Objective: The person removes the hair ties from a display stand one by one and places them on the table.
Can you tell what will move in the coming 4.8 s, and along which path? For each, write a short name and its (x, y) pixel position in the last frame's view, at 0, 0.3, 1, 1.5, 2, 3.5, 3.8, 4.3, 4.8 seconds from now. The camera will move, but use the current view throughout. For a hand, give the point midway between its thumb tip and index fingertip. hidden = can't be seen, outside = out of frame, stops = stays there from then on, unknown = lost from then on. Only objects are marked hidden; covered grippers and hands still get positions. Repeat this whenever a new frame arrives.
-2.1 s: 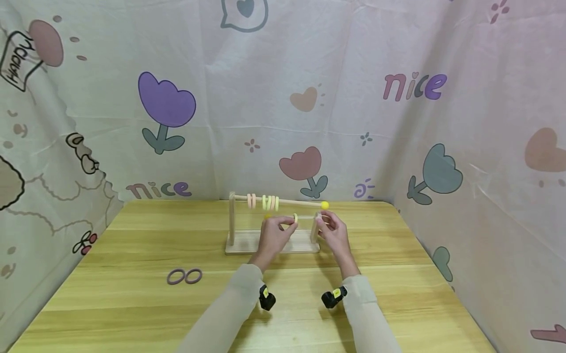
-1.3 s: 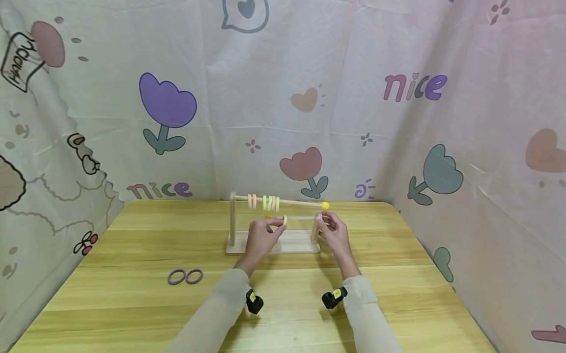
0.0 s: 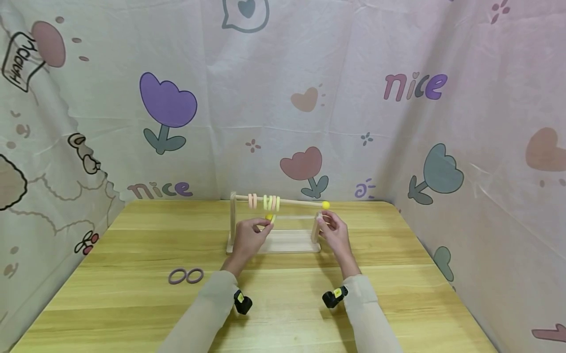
yellow hair tie: (272, 221) (271, 220) (271, 218) (271, 218) (270, 218) (261, 216) (259, 217) (256, 220) (257, 224)
left hand: (267, 226) (265, 225) (263, 223) (261, 222) (260, 221) (253, 222) (252, 223) (250, 225) (249, 230)

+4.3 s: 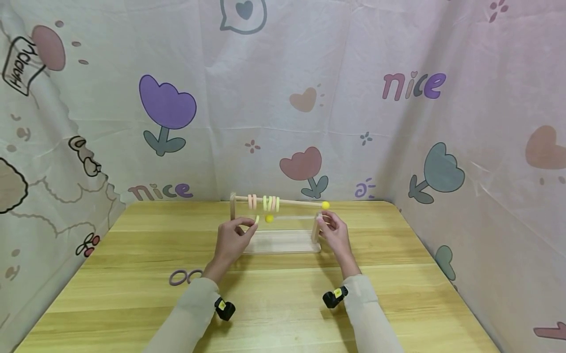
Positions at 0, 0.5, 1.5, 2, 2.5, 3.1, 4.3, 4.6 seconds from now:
yellow hair tie: (256, 221) (257, 225) (253, 233) (251, 237) (249, 241) (244, 245) (230, 258) (226, 263)
left hand: (250, 226) (250, 231) (245, 242) (243, 246) (240, 250) (235, 255) (221, 268) (217, 272)

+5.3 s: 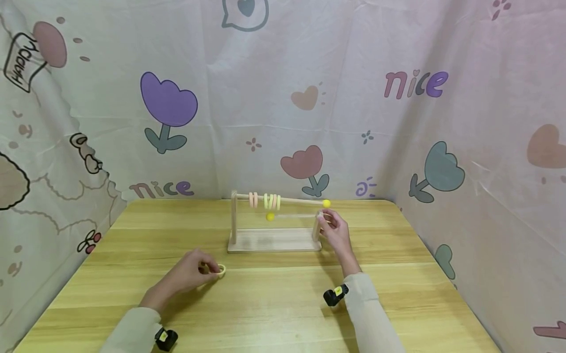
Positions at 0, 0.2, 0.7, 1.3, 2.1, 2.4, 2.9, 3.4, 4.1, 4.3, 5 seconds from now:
left hand: (211, 278) (209, 281) (208, 282) (208, 276) (204, 232) (211, 212) (226, 196) (233, 192) stops

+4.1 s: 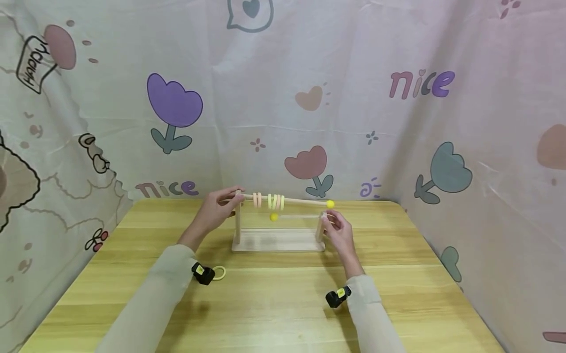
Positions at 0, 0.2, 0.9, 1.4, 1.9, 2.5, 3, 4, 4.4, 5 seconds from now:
yellow hair tie: (282, 202) (282, 202) (282, 202) (282, 202) (282, 202) (283, 202) (285, 202) (307, 204) (315, 206) (322, 206)
right hand: (319, 215) (319, 215) (321, 217) (298, 215) (282, 211) (277, 208) (283, 208) (308, 207) (315, 208) (324, 209)

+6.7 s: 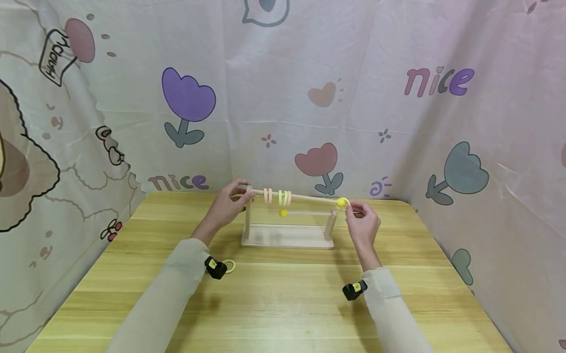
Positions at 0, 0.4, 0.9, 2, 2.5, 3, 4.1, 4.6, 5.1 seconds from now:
yellow hair tie: (343, 204) (347, 208) (351, 216) (330, 229) (315, 234) (303, 238) (283, 248) (275, 251) (266, 256)
right hand: (346, 206) (351, 210) (355, 217) (332, 227) (316, 232) (304, 237) (282, 247) (273, 250) (264, 254)

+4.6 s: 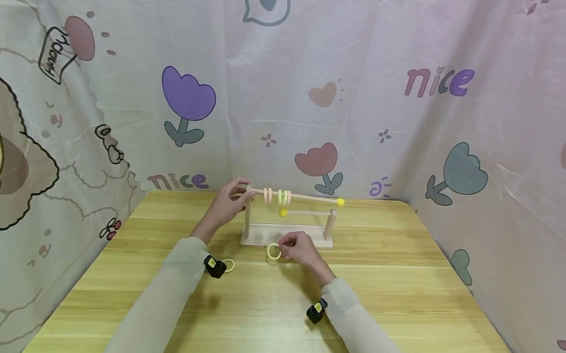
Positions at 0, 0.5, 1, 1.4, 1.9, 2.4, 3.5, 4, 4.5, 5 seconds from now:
yellow hair tie: (274, 251) (266, 256) (259, 259) (254, 260) (250, 261) (246, 262) stops
right hand: (272, 250) (263, 254) (256, 256) (252, 258) (248, 258) (244, 259) (242, 261) (240, 263) (240, 262) (249, 253)

